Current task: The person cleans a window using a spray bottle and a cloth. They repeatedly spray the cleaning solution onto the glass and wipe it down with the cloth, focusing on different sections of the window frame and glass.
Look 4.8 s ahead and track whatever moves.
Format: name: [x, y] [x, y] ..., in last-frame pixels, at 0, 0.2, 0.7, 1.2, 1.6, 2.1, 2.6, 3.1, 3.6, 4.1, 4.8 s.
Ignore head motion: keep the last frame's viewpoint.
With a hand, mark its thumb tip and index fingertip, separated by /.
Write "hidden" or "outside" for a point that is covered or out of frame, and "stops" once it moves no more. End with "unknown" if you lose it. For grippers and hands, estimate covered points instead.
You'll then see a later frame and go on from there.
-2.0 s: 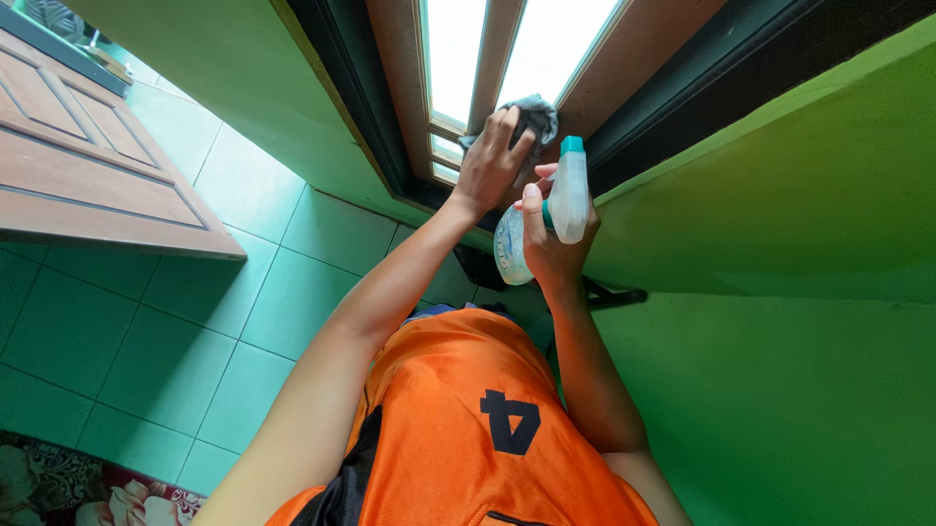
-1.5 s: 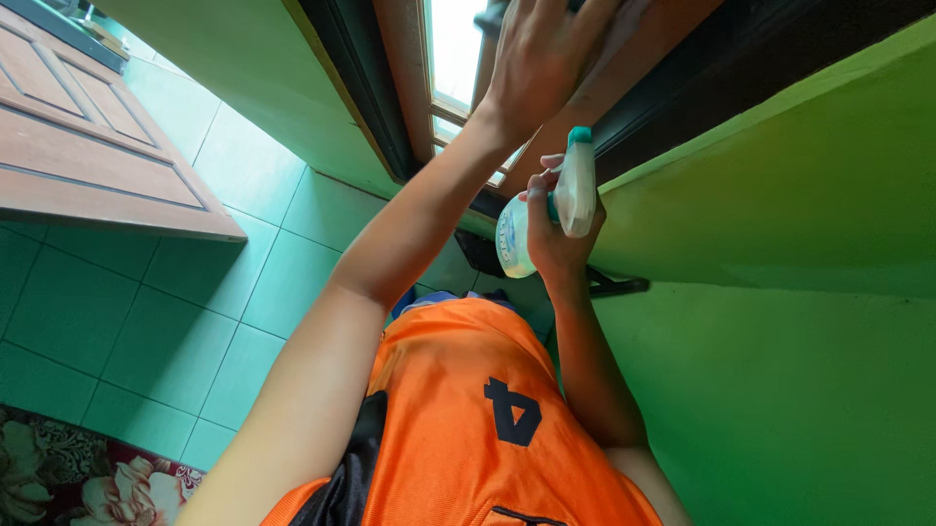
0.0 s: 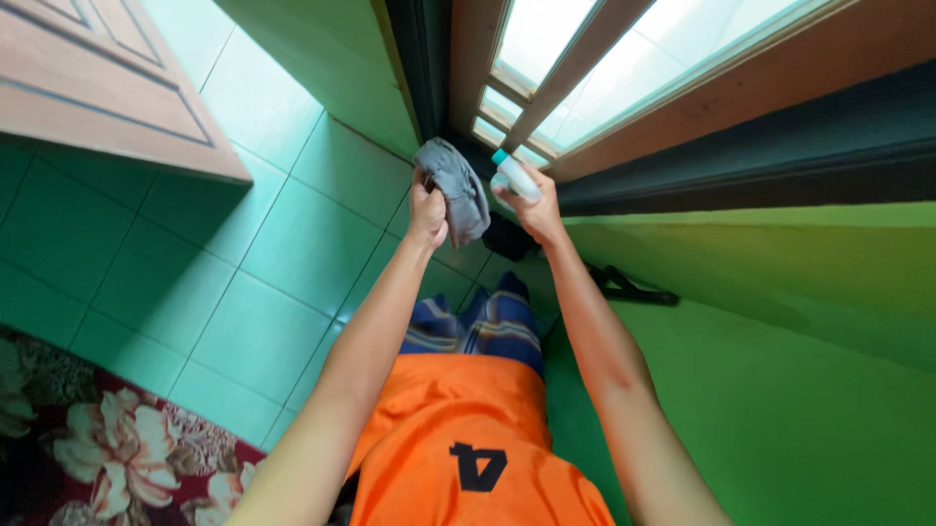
clear spray bottle with teal nozzle: [513, 178] [511, 176] [517, 145] [518, 168] [515, 185] [512, 190] [504, 178] [504, 152] [513, 141] [504, 144] [512, 150]
gray cloth: [455, 190] [460, 186] [467, 135] [464, 121] [464, 129] [464, 132] [462, 138] [479, 145] [483, 133] [473, 144] [476, 128]
left hand: [451, 172]/[440, 153] [451, 165]/[442, 147] [463, 124]/[460, 99] [461, 115]/[456, 85] [463, 119]/[456, 90] [461, 121]/[458, 95] [462, 137]/[453, 118] [487, 160]/[487, 135] [494, 154]/[494, 137] [487, 152]/[482, 142] [487, 148]/[478, 131]
right hand: [496, 189]/[502, 169] [494, 182]/[500, 162] [499, 148]/[508, 141] [505, 152]/[515, 133] [509, 164]/[518, 141] [506, 168]/[513, 146] [492, 158]/[500, 146] [488, 141]/[497, 127] [497, 126]/[503, 118] [491, 132]/[498, 121] [495, 139]/[500, 130]

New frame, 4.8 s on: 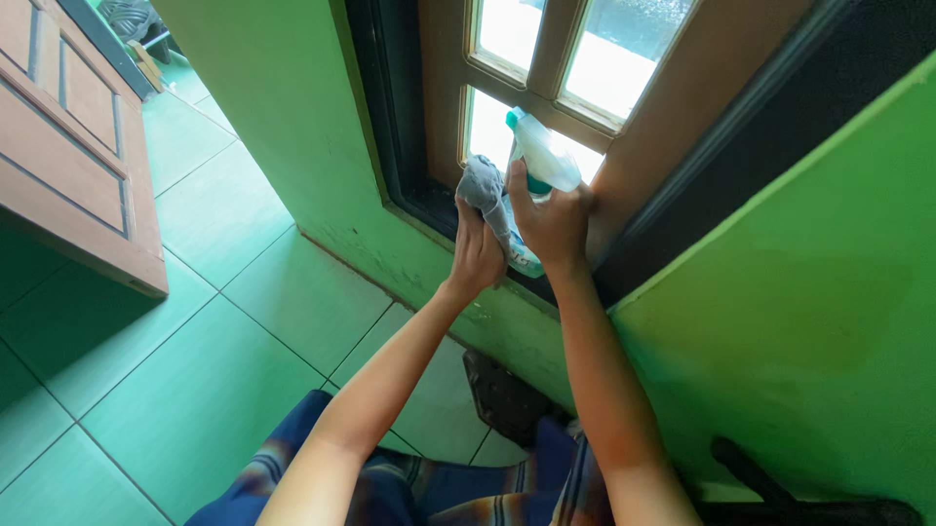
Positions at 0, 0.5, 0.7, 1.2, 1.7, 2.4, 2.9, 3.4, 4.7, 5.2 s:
clear spray bottle with teal nozzle: [537, 175] [533, 174] [530, 174] [534, 187] [534, 187] [534, 187] [534, 187] [532, 181] [547, 114] [509, 16]
gray cloth: [486, 197] [486, 200] [485, 200] [497, 205] [496, 201] [498, 220] [462, 191] [449, 154] [411, 81] [392, 49]
left hand: [497, 226]/[487, 201] [498, 227]/[483, 202] [497, 224]/[486, 194] [544, 255]/[487, 174] [547, 254]/[491, 171] [550, 266]/[510, 188] [483, 224]/[475, 202] [470, 175]/[463, 148] [361, 70]/[406, 39] [357, 48]/[390, 8]
right hand: [513, 166]/[520, 162] [510, 169]/[519, 165] [499, 171]/[517, 166] [582, 367]/[586, 398] [582, 415]/[582, 432] [575, 393]/[578, 397] [568, 382]/[579, 361] [505, 196]/[554, 177] [513, 76]/[547, 23] [488, 0]/outside

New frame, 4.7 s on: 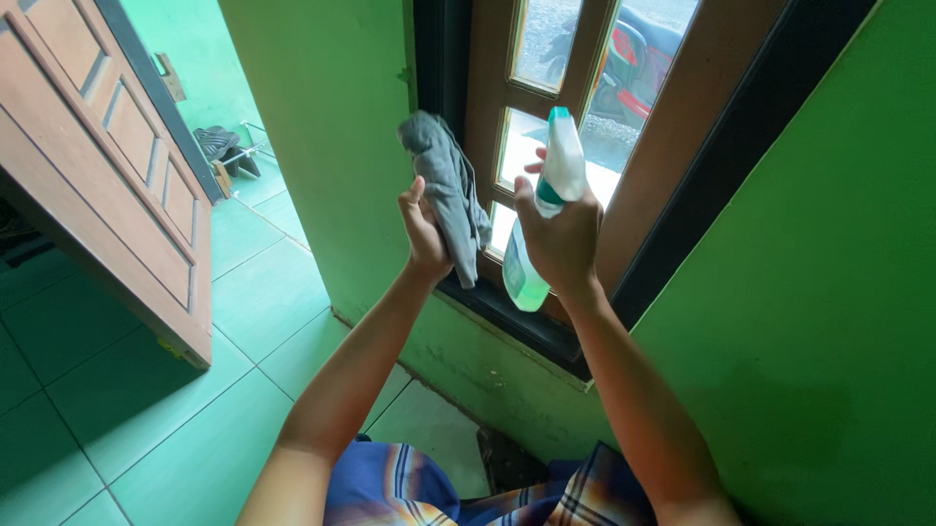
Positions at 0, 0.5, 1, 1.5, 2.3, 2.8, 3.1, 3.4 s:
clear spray bottle with teal nozzle: [544, 205] [518, 147] [543, 192] [568, 194] [598, 182] stops
gray cloth: [446, 190] [435, 169] [484, 101] [560, 49] [559, 68] outside [540, 37] [536, 51]
left hand: [412, 181]/[444, 163] [412, 167]/[435, 143] [487, 126]/[460, 74] [554, 19]/[551, 8] [558, 50]/[555, 17] [546, 2]/outside [546, 70]/[548, 37] [543, 75]/[538, 44]
right hand: [521, 183]/[543, 152] [505, 139]/[530, 107] [526, 162]/[545, 145] [546, 167]/[566, 140] [571, 142]/[584, 119] [570, 145]/[583, 120] [570, 149]/[579, 127] [567, 149]/[576, 126]

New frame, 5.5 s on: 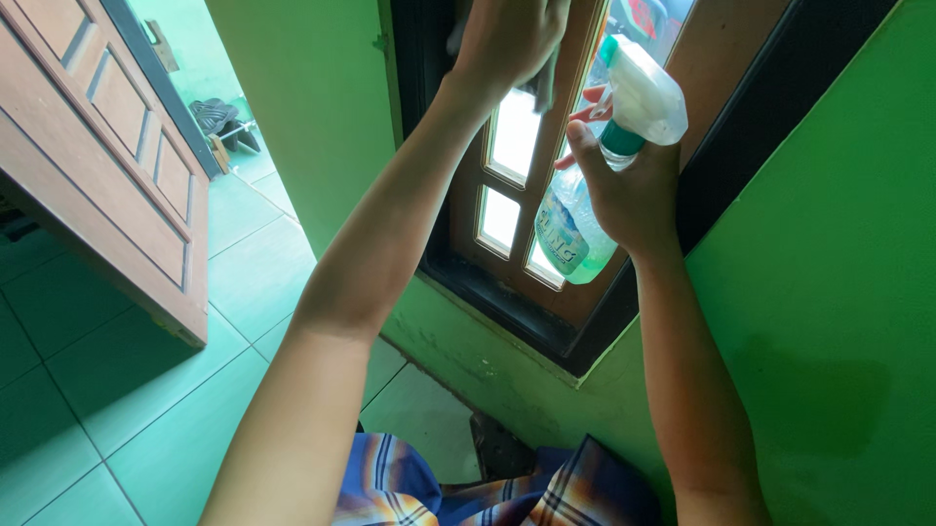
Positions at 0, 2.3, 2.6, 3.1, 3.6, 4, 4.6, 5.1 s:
clear spray bottle with teal nozzle: [603, 168] [601, 181] [602, 186] [567, 258] [569, 261] [566, 269] [585, 280] [594, 287]
gray cloth: hidden hidden [521, 148] [495, 174] [474, 214] [515, 218] [534, 135] [579, 202]
right hand: [571, 130]/[594, 92] [575, 152]/[594, 120] [574, 156]/[590, 124] [550, 232]/[566, 207] [556, 235]/[571, 225] [547, 246]/[560, 222] [562, 258]/[580, 230] [571, 265]/[586, 242]

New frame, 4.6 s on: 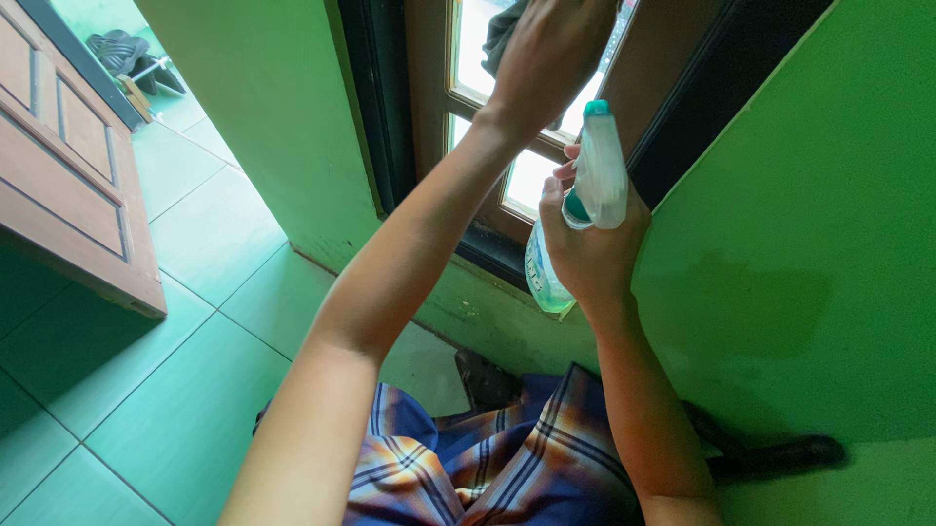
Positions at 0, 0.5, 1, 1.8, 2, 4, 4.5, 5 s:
clear spray bottle with teal nozzle: [575, 209] [585, 216] [583, 232] [582, 241] stops
gray cloth: [505, 39] [560, 119] [596, 76] [587, 90] [585, 93] [523, 98] [558, 71] hidden
left hand: [602, 29]/outside [563, 169]/[571, 128] [578, 91]/[601, 64] unknown
right hand: [549, 187]/[568, 153] [560, 194]/[575, 167] [556, 212]/[570, 188] [552, 219]/[564, 199] [556, 220]/[570, 195] [555, 217]/[570, 192] [554, 222]/[568, 197] [555, 223]/[569, 201]

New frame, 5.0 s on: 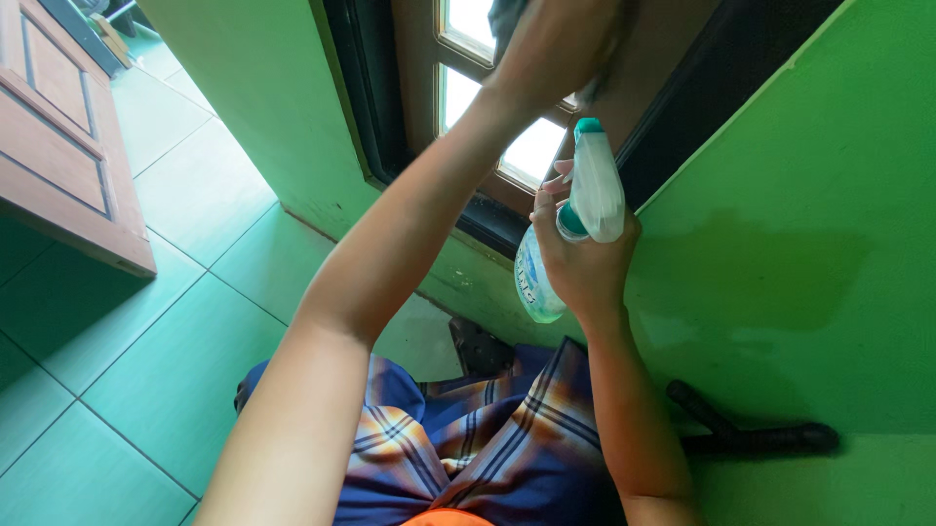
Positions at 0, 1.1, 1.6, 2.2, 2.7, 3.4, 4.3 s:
clear spray bottle with teal nozzle: [569, 221] [561, 230] [490, 203] [452, 152] [460, 167] [487, 210] [494, 212]
gray cloth: hidden [549, 97] [399, 120] [350, 142] [399, 105] outside [466, 21]
right hand: [538, 199]/[553, 174] [535, 207]/[551, 178] [466, 178]/[477, 149] [432, 131]/[444, 105] [436, 148]/[446, 120] [464, 192]/[472, 163] [470, 195]/[477, 166]

